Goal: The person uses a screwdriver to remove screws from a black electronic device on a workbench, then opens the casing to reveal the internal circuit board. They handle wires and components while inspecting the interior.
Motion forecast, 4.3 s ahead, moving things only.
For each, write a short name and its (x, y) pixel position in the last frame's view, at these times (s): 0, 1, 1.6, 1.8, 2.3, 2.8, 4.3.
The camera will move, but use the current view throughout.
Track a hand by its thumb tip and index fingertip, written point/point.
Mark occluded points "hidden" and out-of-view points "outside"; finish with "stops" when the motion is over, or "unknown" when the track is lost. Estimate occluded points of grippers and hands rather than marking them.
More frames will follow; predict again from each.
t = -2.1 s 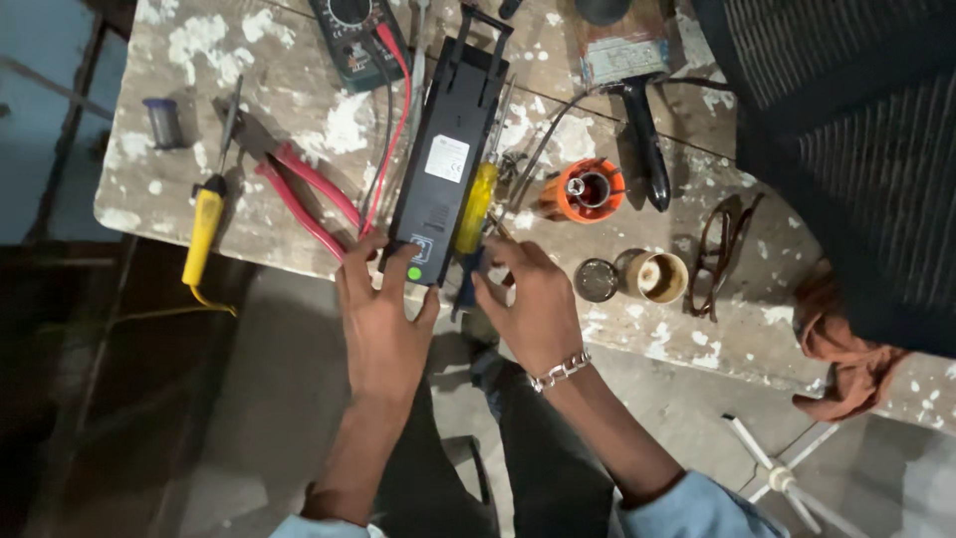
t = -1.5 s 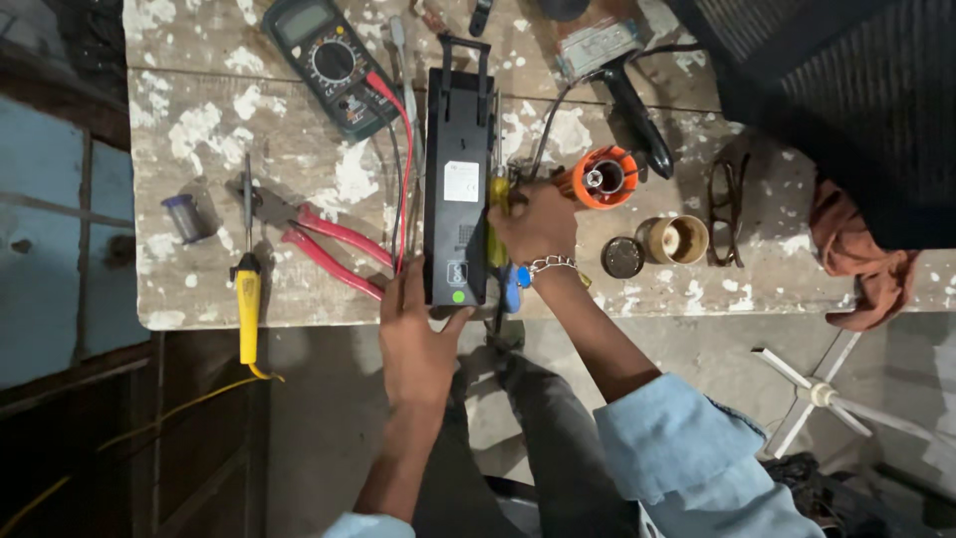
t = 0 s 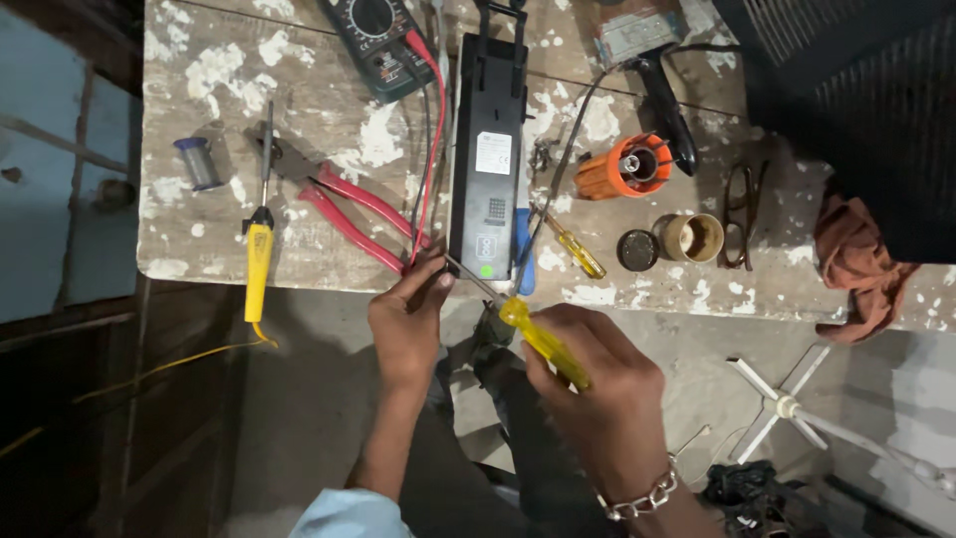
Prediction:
large yellow-handled screwdriver: (532, 332) (509, 309) (457, 280) (461, 281) (468, 282) (491, 270) (471, 276)
left hand: (447, 279)/(443, 257) (470, 276)/(455, 260) (463, 286)/(448, 271) (463, 292)/(448, 271) (465, 308)/(449, 295) (459, 304)/(445, 282) (448, 284)/(428, 249)
right hand: (530, 350)/(541, 321) (533, 336)/(525, 302) (499, 317)/(490, 293) (501, 324)/(487, 292) (502, 344)/(517, 309) (502, 319)/(504, 282) (449, 284)/(436, 245)

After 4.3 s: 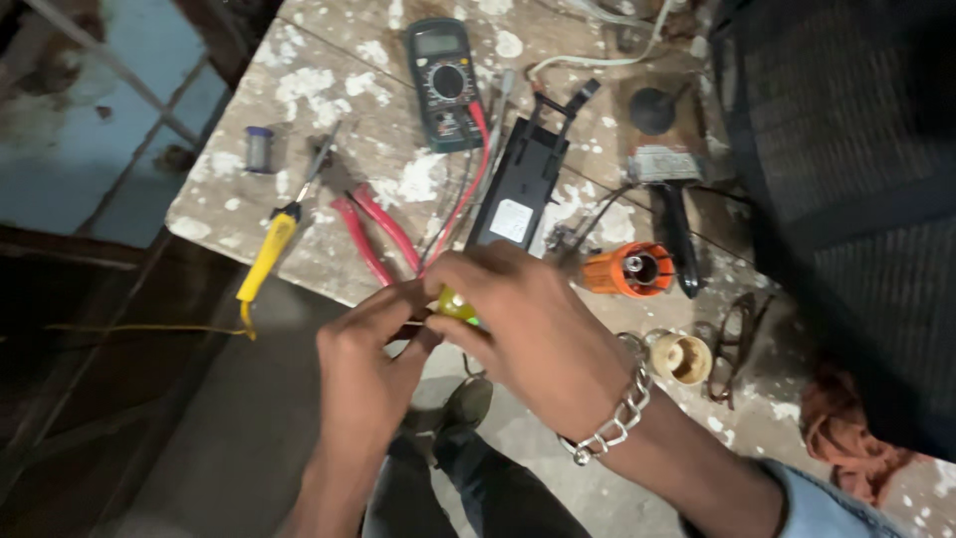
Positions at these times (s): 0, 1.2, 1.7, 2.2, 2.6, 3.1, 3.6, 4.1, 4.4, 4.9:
large yellow-handled screwdriver: (454, 305) hidden (452, 341) (434, 257) (484, 176) (521, 191) (522, 190) (541, 224) (540, 222) (523, 214)
left hand: (436, 329)/(428, 290) (424, 324)/(422, 318) (432, 342)/(435, 336) (429, 361)/(436, 356) (376, 318)/(381, 304) (452, 253)/(467, 201) (477, 240)/(496, 220) (489, 261)/(501, 246) (492, 264)/(503, 246) (491, 253)/(499, 227)
right hand: (435, 323)/(435, 282) (434, 337)/(449, 312) (436, 350)/(443, 330) (430, 310)/(446, 266) (452, 204)/(487, 164) (491, 213)/(600, 123) (477, 234)/(522, 199) (487, 254)/(548, 210) (483, 257)/(536, 216) (496, 245)/(516, 211)

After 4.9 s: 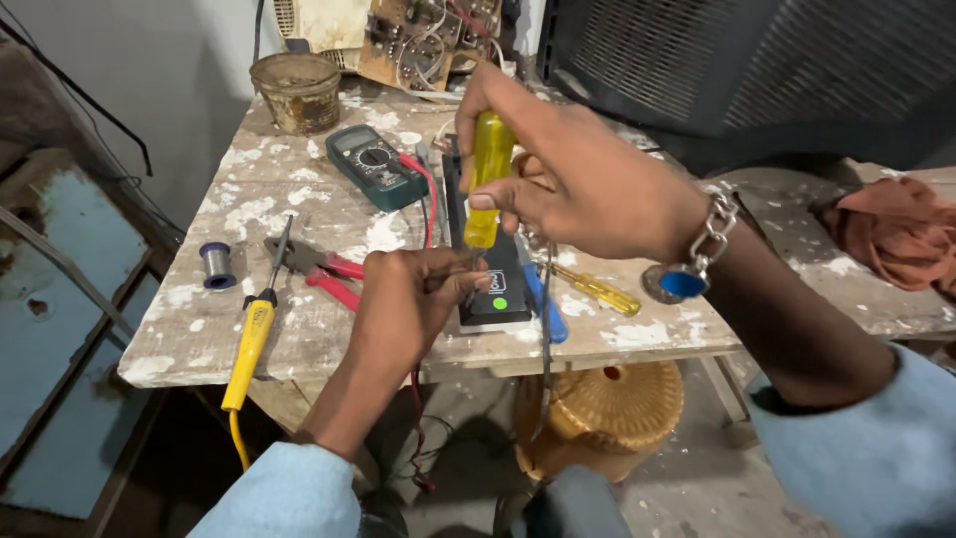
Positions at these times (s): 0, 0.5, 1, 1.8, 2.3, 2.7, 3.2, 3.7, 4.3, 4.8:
large yellow-handled screwdriver: (487, 191) (473, 197) (457, 196) (475, 189) (464, 185) (455, 179) (467, 176) (461, 175) (459, 175) (476, 177)
left hand: (483, 281)/(477, 258) (477, 281)/(461, 258) (476, 280)/(460, 261) (461, 254)/(474, 230) (467, 254)/(477, 240) (467, 224)/(469, 195) (479, 225)/(476, 193) (473, 218)/(463, 180) (471, 221)/(464, 179) (486, 214)/(465, 182)
right hand: (476, 194)/(473, 131) (427, 174)/(444, 115) (437, 177)/(419, 112) (448, 180)/(451, 84) (457, 162)/(444, 82) (448, 166)/(424, 104) (443, 154)/(439, 106) (430, 166)/(429, 96) (447, 150)/(420, 110) (458, 148)/(457, 108)

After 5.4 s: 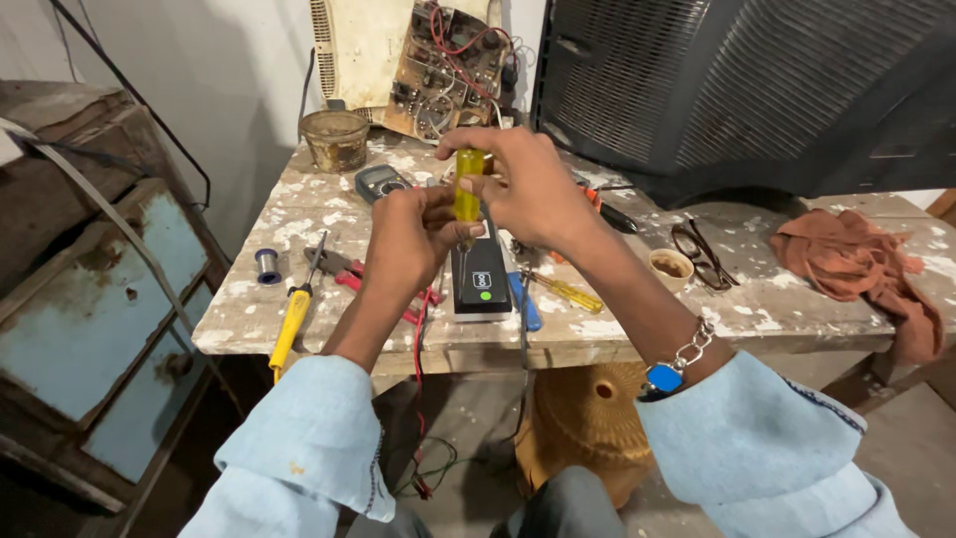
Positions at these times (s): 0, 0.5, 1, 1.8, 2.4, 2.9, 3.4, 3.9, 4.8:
left hand: (475, 232)/(468, 198) (474, 225)/(464, 198) (481, 226)/(478, 194) (487, 239)/(492, 210) (491, 237)/(476, 206) (483, 228)/(481, 194) (485, 227)/(475, 203) (477, 227)/(470, 194) (480, 230)/(459, 200)
right hand: (465, 181)/(446, 149) (461, 171)/(450, 142) (460, 180)/(457, 145) (474, 181)/(464, 152) (461, 174)/(456, 134) (473, 171)/(476, 123) (458, 175)/(473, 129) (461, 176)/(449, 124) (449, 175)/(447, 130)

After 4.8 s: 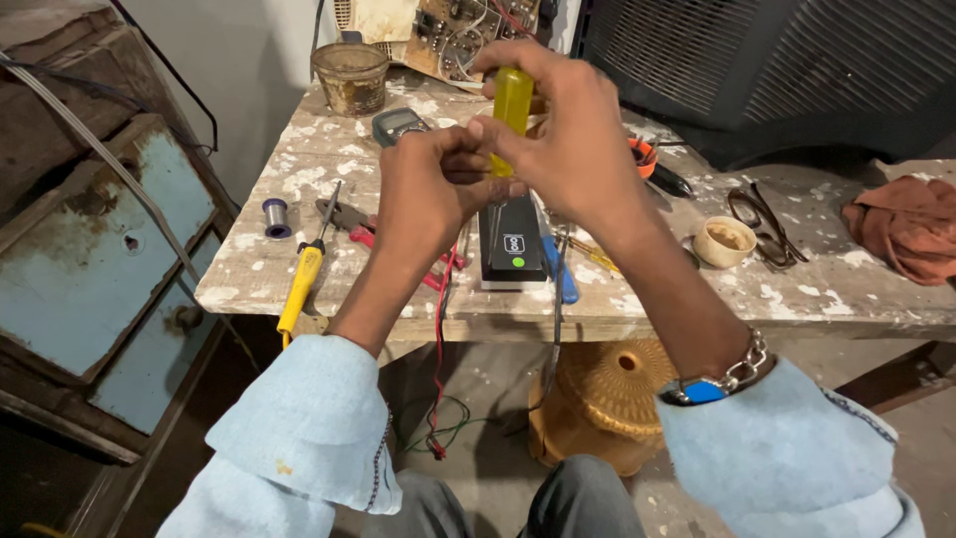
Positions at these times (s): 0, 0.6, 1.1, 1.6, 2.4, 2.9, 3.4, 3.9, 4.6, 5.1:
right hand: (482, 121)/(484, 66) (502, 108)/(479, 52) (483, 120)/(481, 58) (489, 127)/(486, 68) (493, 122)/(486, 38) (496, 119)/(494, 45) (475, 133)/(498, 44) (485, 125)/(471, 57) (488, 127)/(492, 51) (475, 131)/(479, 54)

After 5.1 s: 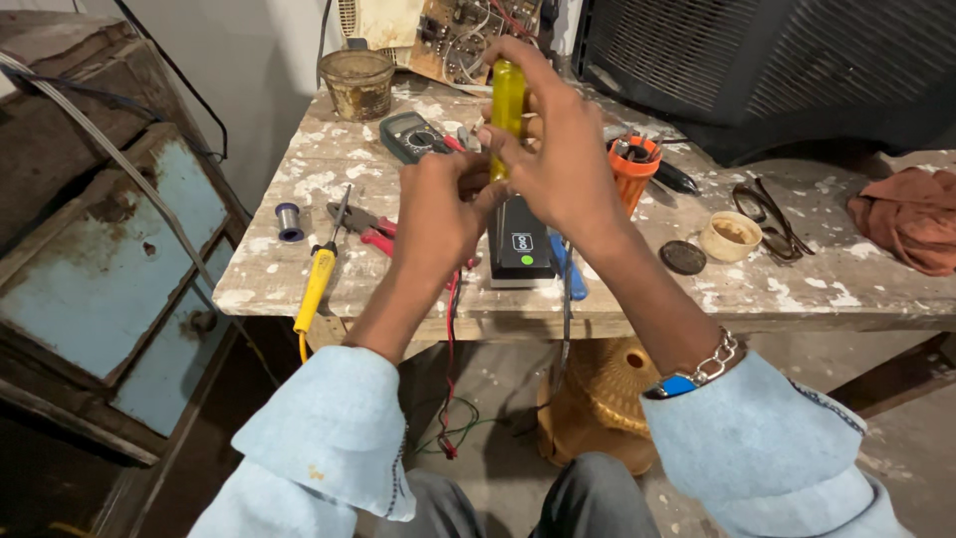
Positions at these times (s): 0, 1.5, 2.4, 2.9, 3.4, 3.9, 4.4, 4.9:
large yellow-handled screwdriver: (505, 129) (504, 138) (518, 139) (511, 150) (510, 139) (517, 143) (521, 155) (511, 153)
left hand: (506, 188)/(496, 166) (508, 188)/(499, 173) (507, 196)/(503, 176) (502, 215)/(502, 191) (499, 223)/(500, 197) (509, 226)/(507, 199) (508, 222)/(495, 196) (506, 209)/(499, 178)
right hand: (482, 133)/(485, 57) (480, 118)/(480, 62) (496, 124)/(516, 56) (492, 138)/(497, 70) (491, 135)/(495, 57) (497, 138)/(504, 57) (498, 138)/(500, 72) (501, 140)/(498, 69)

